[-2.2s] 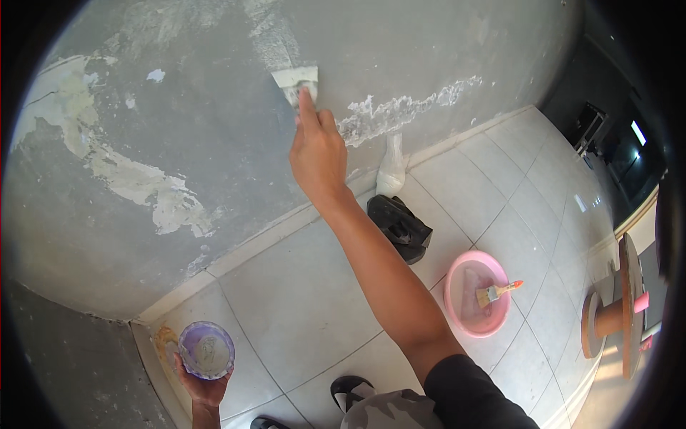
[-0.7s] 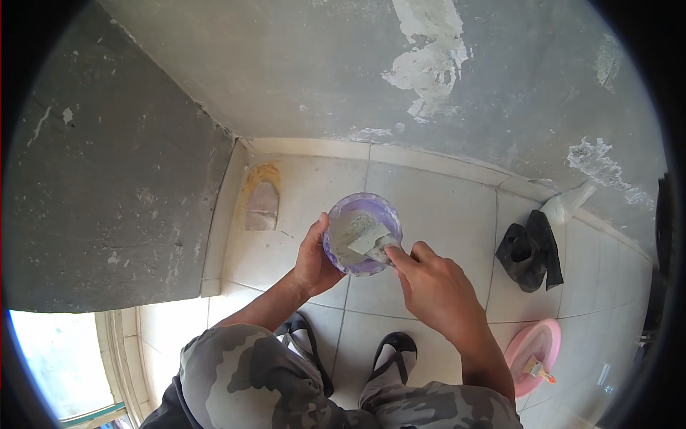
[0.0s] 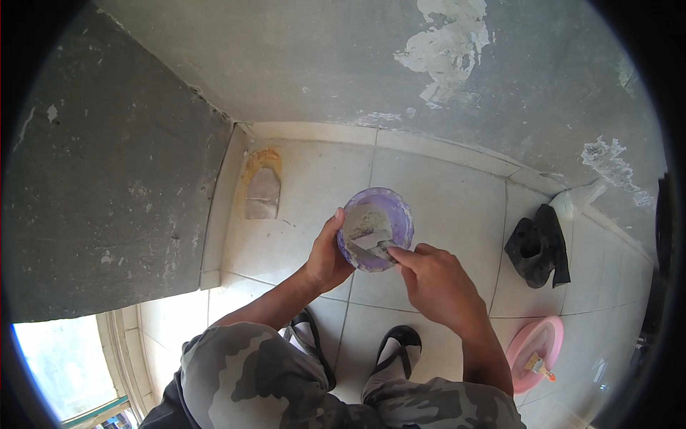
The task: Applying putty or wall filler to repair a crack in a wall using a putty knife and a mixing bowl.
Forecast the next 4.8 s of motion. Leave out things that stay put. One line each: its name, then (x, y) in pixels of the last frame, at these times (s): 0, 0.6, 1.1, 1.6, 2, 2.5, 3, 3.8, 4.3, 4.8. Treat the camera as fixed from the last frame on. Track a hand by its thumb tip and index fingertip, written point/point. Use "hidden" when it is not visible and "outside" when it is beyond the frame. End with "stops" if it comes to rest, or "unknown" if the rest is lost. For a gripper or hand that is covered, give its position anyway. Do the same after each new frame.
putty knife with wooden handle: (383, 249) (417, 242) (459, 165) hidden hidden hidden hidden hidden outside hidden
purple bowl of putty: (375, 230) (365, 216) (354, 165) (220, 105) (193, 54) (178, 131) (197, 140) (210, 142) (202, 139) (200, 134)
left hand: (338, 206)/(375, 209) (319, 191)/(373, 193) (288, 139)/(359, 143) (150, 88)/(235, 78) (122, 65)/(202, 36) (122, 131)/(188, 106) (144, 138)/(205, 116) (157, 134)/(218, 117) (152, 135)/(208, 117) (150, 131)/(206, 112)
right hand: (407, 267)/(398, 248) (433, 243)/(413, 253) (479, 180)/(443, 172) unknown

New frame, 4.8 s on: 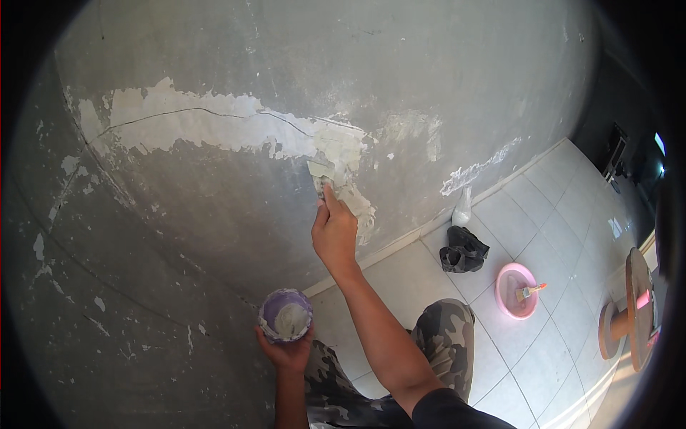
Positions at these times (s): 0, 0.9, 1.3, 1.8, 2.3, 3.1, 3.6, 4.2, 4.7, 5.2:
putty knife with wooden handle: (325, 188) (306, 149) (318, 164) (324, 163) (305, 151) (297, 204) (313, 148) (321, 156) (342, 139) (328, 143)
left hand: (253, 327)/(276, 306) (255, 328)/(278, 307) (257, 327)/(280, 307) (256, 325)/(280, 304) (261, 326)/(283, 307) (261, 327)/(283, 307) (264, 327)/(287, 307) stops
right hand: (324, 200)/(332, 180) (291, 171)/(313, 148) (304, 185)/(319, 162) (311, 185)/(323, 164) (289, 172)/(312, 147) (289, 221)/(311, 194) (297, 174)/(323, 146) (298, 191)/(321, 159) (333, 166)/(341, 140) (324, 168)/(329, 146)

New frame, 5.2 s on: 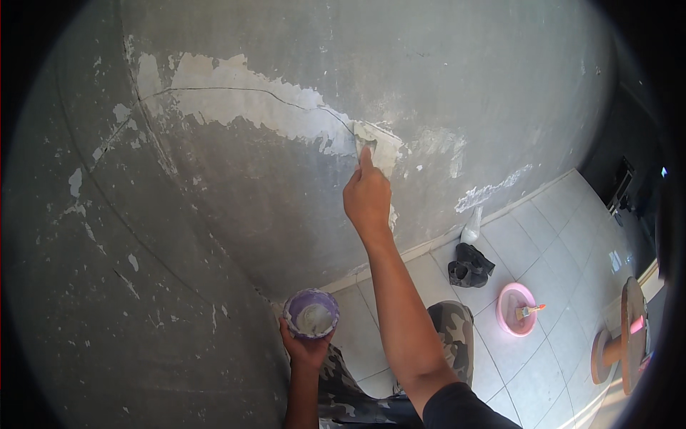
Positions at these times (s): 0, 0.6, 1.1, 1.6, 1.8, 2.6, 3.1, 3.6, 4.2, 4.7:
putty knife with wooden handle: (366, 148) (340, 157) (363, 151) (341, 170) (365, 147) (371, 170) (356, 163) (393, 188) (386, 221) (366, 288)
purple bowl of putty: (311, 314) (315, 315) (316, 315) (318, 315) (324, 314) (307, 314) (314, 292) (316, 278) (302, 269) (338, 293)
left hand: (280, 319)/(304, 304) (283, 319)/(308, 304) (286, 318)/(309, 303) (287, 318)/(311, 303) (291, 316)/(315, 301) (273, 319)/(298, 304) (280, 297)/(304, 282) (286, 280)/(308, 267) (272, 275)/(296, 260) (311, 308)/(326, 286)
right hand: (360, 170)/(366, 151) (321, 177)/(345, 157) (353, 176)/(364, 152) (339, 191)/(348, 169) (354, 172)/(366, 150) (360, 197)/(371, 167) (367, 193)/(361, 162) (402, 208)/(393, 184) (389, 235)/(385, 218) (389, 289)/(372, 284)

